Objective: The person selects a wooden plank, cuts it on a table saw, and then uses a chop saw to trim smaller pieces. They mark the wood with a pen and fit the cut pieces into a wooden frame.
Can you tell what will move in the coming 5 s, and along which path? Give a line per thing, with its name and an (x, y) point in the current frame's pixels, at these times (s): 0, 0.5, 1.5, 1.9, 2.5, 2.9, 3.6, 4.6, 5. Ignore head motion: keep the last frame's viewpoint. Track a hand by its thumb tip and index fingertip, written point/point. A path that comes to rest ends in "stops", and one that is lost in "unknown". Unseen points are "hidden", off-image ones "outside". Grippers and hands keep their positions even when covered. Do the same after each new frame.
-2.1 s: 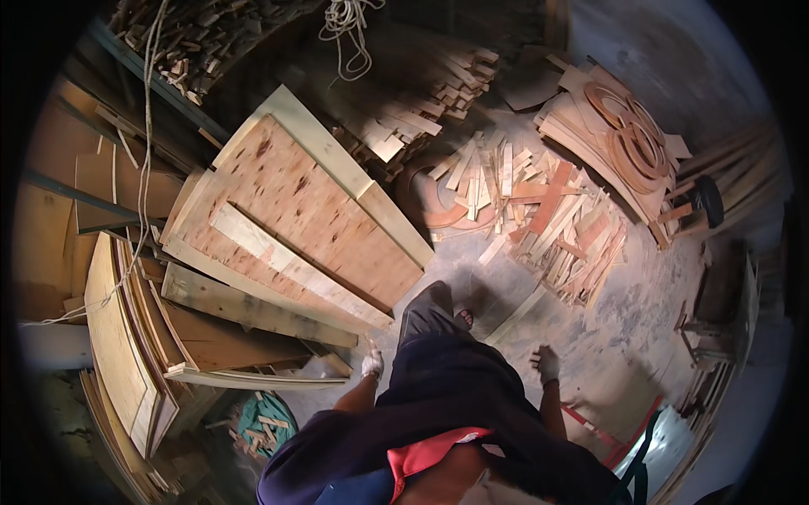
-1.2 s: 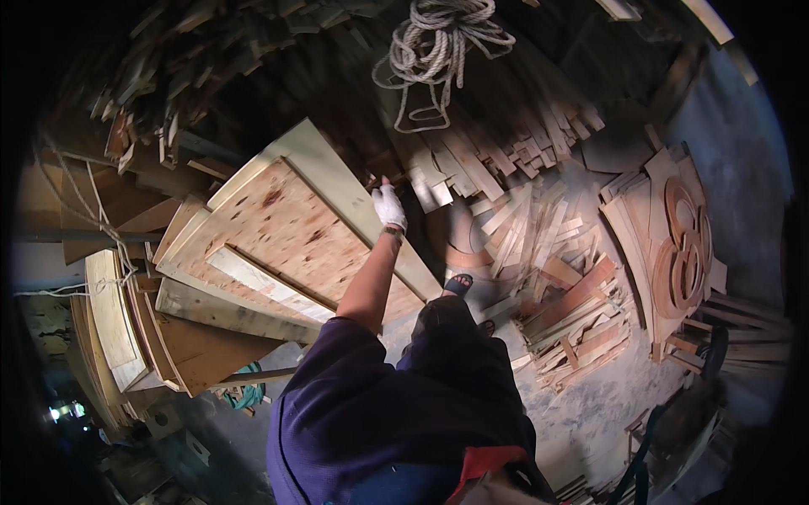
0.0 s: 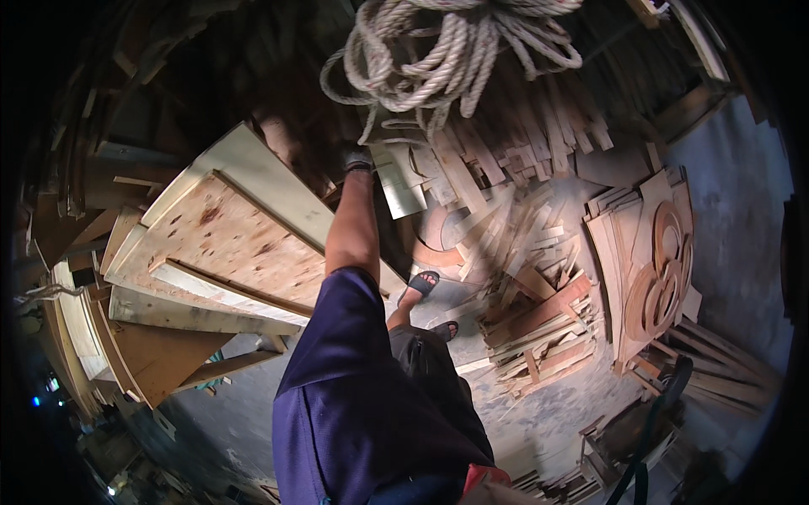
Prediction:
long wooden plank: hidden (411, 191) (439, 277) (435, 317) (415, 439) (412, 458) (372, 502) outside outside
left hand: (351, 133)/(352, 137) (440, 254)/(446, 252) (411, 207)/(420, 213) (433, 265)/(433, 268) (467, 366)/(467, 371) (474, 425)/(470, 425) outside outside outside
right hand: (481, 442)/(480, 440) (517, 359)/(519, 351) (509, 393)/(492, 388) (482, 435)/(481, 424) (387, 498)/(393, 491) (347, 493)/(350, 485) (290, 457)/(296, 448) (355, 485)/(351, 472) (363, 490)/(359, 480)

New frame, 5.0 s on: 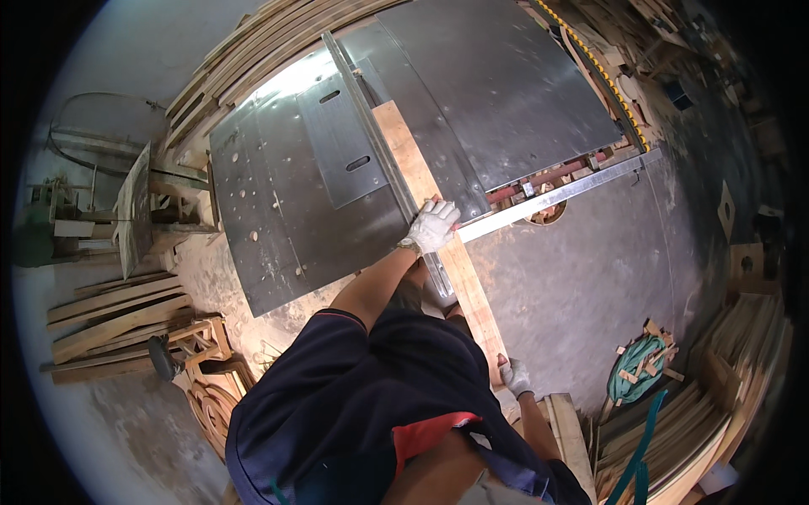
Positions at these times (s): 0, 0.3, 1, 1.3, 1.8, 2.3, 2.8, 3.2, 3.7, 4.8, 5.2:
long wooden plank: (442, 234) (441, 228) (431, 215) (428, 206) (419, 190) (414, 180) (410, 172) (405, 160) (403, 149) (394, 132) (397, 134)
left hand: (455, 227)/(454, 216) (454, 224)/(454, 213) (455, 219)/(448, 200) (455, 222)/(448, 202) (455, 221)/(447, 201) (454, 223)/(446, 204) (455, 223)/(446, 205) (454, 224)/(445, 208) (454, 223)/(446, 206) (447, 213)/(422, 184) (443, 209)/(414, 181)
right hand: (498, 356)/(498, 368) (498, 353)/(498, 367) (490, 343)/(493, 356) (488, 335)/(490, 348) (482, 323)/(485, 337) (477, 311)/(481, 328) (472, 299)/(474, 317) (466, 286)/(470, 303) (459, 272)/(470, 291) (445, 235)/(454, 255) (454, 261)/(451, 285)

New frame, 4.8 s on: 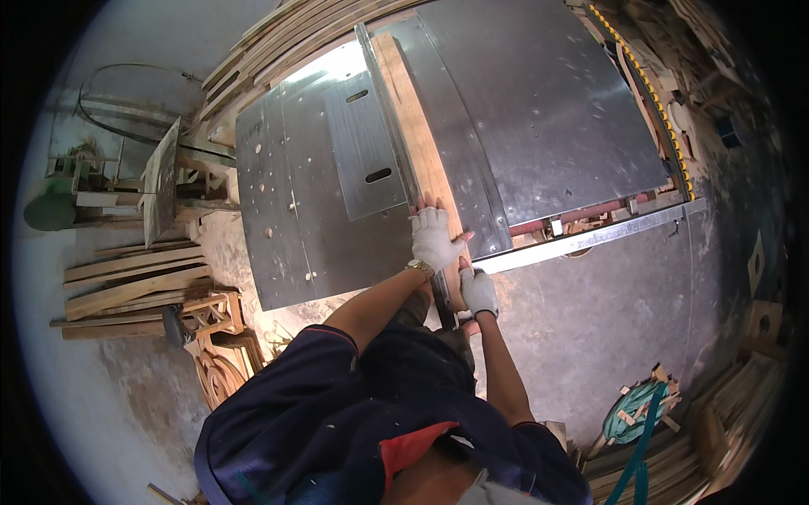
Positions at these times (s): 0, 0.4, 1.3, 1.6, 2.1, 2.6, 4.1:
long wooden plank: (421, 141) (425, 144) (413, 123) (421, 148) (523, 261) (753, 276) (454, 243)
left hand: (469, 237)/(446, 202) (465, 231)/(438, 197) (457, 207)/(430, 170) (466, 215)/(439, 175) (494, 241)/(520, 213) unknown
right hand: (463, 260)/(470, 279) (468, 287)/(463, 310) (460, 259)/(455, 278) (469, 283)/(469, 303) (579, 385)/(555, 386) (550, 374)/(583, 367) (483, 388)/(493, 387)

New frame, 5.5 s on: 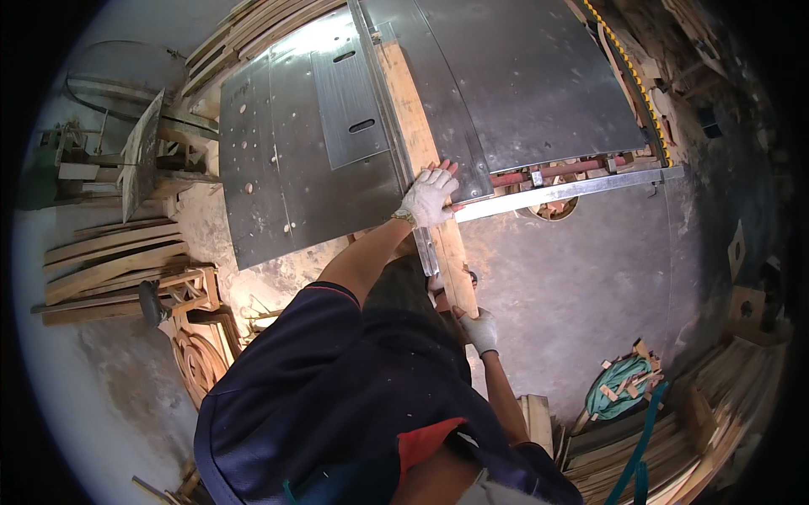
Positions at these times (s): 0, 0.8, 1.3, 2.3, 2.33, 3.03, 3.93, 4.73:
long wooden plank: (425, 164) (423, 157) (428, 150) (419, 136) (420, 134) (411, 113) (406, 97) (406, 99)
left hand: (458, 206)/(453, 183) (471, 263)/(443, 237) (481, 269)/(462, 237) (471, 254)/(453, 219) (469, 253)/(452, 219) (463, 231)/(444, 199) (457, 199)/(432, 166) (453, 209)/(434, 177)
right hand: (455, 308)/(465, 314) (457, 288)/(465, 296) (465, 287)/(481, 293) (455, 281)/(466, 286) (454, 280)/(464, 285) (447, 255)/(454, 263) (436, 219)/(445, 225) (446, 247)/(444, 264)

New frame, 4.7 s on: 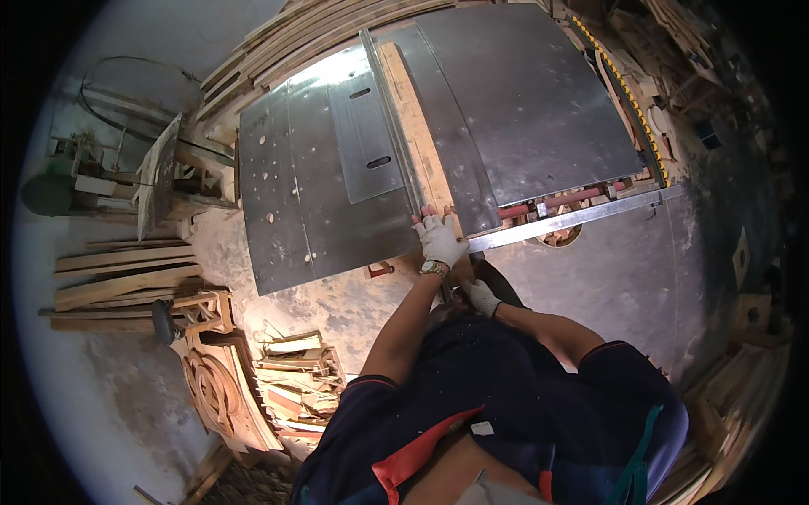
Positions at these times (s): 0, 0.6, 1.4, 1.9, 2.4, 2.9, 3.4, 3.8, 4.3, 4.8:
long wooden plank: (420, 136) (417, 125) (415, 115) (410, 106) (404, 100) (407, 102) (413, 108) (414, 106) (421, 103) (490, 177)
narrow wooden strip: hidden hidden hidden hidden hidden hidden (387, 111) (357, 154) (367, 205) (369, 211)
left hand: (464, 240)/(446, 210) (461, 225)/(440, 194) (453, 205)/(432, 178) (448, 191)/(427, 164) (431, 194)/(423, 173) (433, 200)/(424, 176) (403, 172)/(400, 158) (388, 241)/(383, 224) (392, 287)/(395, 285) (379, 316)/(372, 314)
right hand: (457, 277)/(455, 292) (453, 266)/(450, 277) (443, 241)/(446, 260) (438, 228)/(440, 249) (436, 223)/(433, 224) (439, 233)/(436, 234) (442, 205)/(456, 197) (441, 194)/(457, 179) (435, 202)/(453, 184) (544, 291)/(532, 293)

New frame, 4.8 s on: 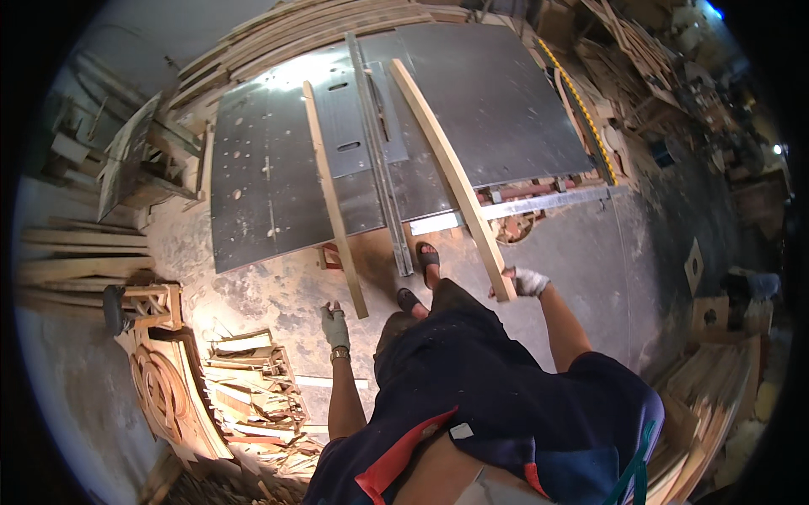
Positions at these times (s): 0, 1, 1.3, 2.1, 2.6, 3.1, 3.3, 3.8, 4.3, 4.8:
long wooden plank: (453, 167) (462, 391) (440, 432) (453, 431) (458, 413) (474, 390) (468, 396) (465, 420) (491, 429) (518, 401)
narrow wooden strip: (327, 189) (327, 189) (327, 189) (327, 189) (327, 189) (327, 189) (327, 189) (327, 189) (343, 180) (314, 173)
left hand: (336, 301)/(329, 300) (476, 320)/(481, 308) (480, 331)/(486, 317) (431, 302)/(427, 287) (379, 221)/(373, 197) (355, 182)/(344, 160) (357, 186)/(345, 167) (422, 288)/(414, 274) (360, 255)/(339, 251) (347, 251)/(346, 256)
right hand: (502, 273)/(489, 278) (439, 470)/(442, 470) (418, 463)/(418, 465) (450, 472)/(446, 473) (471, 463)/(458, 471) (497, 428)/(489, 440) (492, 443)/(486, 456) (472, 467)/(471, 467) (523, 449)/(521, 452) (544, 388)/(544, 390)

